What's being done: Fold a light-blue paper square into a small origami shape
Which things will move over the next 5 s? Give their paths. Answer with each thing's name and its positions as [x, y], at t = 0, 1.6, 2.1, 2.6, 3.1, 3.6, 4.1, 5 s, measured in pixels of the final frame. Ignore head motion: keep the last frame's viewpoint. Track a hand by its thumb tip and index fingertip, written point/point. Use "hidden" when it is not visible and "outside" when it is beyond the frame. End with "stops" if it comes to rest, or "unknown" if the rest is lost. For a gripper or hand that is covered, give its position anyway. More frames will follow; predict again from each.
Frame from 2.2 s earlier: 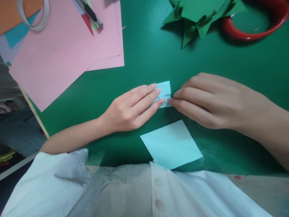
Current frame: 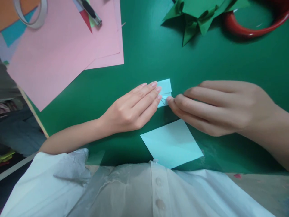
small folded light-blue origami paper: [161, 94] [161, 94] [161, 94] [161, 98] [162, 98] [162, 106] stops
left hand: [153, 111]/[168, 99] [155, 110]/[167, 99] [158, 122]/[171, 101] [156, 123]/[165, 105] [155, 115]/[164, 105] [156, 113]/[157, 112] [157, 112]/[161, 110] [157, 110]/[162, 107]

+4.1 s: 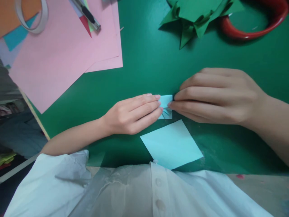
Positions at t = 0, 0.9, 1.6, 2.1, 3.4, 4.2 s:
small folded light-blue origami paper: [161, 107] [161, 107] [161, 107] [162, 107] [161, 103] [159, 101]
right hand: [172, 107]/[175, 106] [169, 101]/[171, 102] [165, 99]/[171, 98] [165, 99]/[170, 94] [165, 105]/[178, 93] [171, 98]/[176, 97]

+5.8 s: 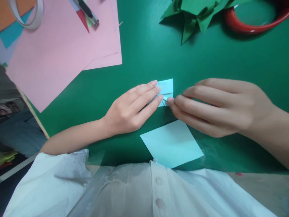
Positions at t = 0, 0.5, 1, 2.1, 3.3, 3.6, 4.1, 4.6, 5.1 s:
small folded light-blue origami paper: [161, 93] [162, 93] [161, 94] [160, 93] [161, 96] [161, 96] [163, 101] stops
left hand: [153, 106]/[164, 99] [153, 107]/[168, 97] [153, 106]/[166, 99] [151, 107]/[166, 99] [153, 109]/[171, 105] [155, 108]/[170, 103] [153, 111]/[165, 105] [152, 111]/[164, 106] [152, 111]/[167, 104]
right hand: [172, 105]/[181, 108] [173, 105]/[178, 105] [172, 102]/[181, 104] [175, 108]/[179, 103] [178, 99]/[174, 87] [182, 95]/[176, 90] [177, 101]/[177, 97] [176, 101]/[176, 98] [174, 100]/[173, 97]

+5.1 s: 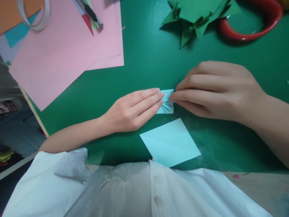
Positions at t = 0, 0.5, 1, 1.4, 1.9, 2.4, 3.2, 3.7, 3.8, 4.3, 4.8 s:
small folded light-blue origami paper: [163, 101] [162, 102] [163, 102] [162, 102] [163, 102] [158, 98] [159, 96] stops
left hand: [152, 111]/[166, 104] [153, 110]/[163, 102] [154, 111]/[166, 103] [152, 112]/[164, 102] [152, 113]/[166, 102] [153, 115]/[163, 102] [149, 109]/[162, 103] stops
right hand: [172, 101]/[172, 98] [168, 95]/[171, 96] [168, 92]/[172, 96] [166, 94]/[173, 89] [171, 94]/[174, 84] [163, 103]/[176, 101] [167, 98]/[171, 91] [172, 93]/[174, 95] [173, 93]/[173, 96] [172, 104]/[179, 106] [171, 102]/[180, 107]

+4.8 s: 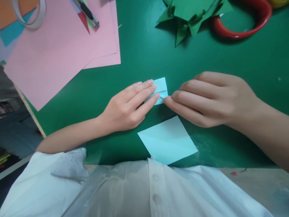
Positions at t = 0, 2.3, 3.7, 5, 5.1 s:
small folded light-blue origami paper: [157, 92] [157, 92] [159, 101] stops
left hand: [146, 106]/[162, 97] [147, 107]/[161, 98] [150, 112]/[160, 104] [149, 112]/[164, 103] [149, 112]/[164, 104]

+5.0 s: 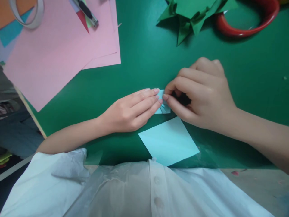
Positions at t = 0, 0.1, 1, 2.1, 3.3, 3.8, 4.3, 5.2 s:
small folded light-blue origami paper: [160, 101] [160, 101] [160, 102] [155, 98] [157, 95] stops
left hand: [150, 112]/[165, 104] [150, 113]/[165, 104] [153, 113]/[161, 105] [150, 110]/[152, 108] [148, 108]/[159, 105] [148, 108]/[157, 106] [147, 108]/[160, 105] [148, 107]/[157, 106]
right hand: [166, 93]/[170, 95] [167, 93]/[170, 96] [168, 94]/[172, 82] [157, 108]/[173, 99] [164, 102]/[168, 94] [164, 103]/[170, 94] stops

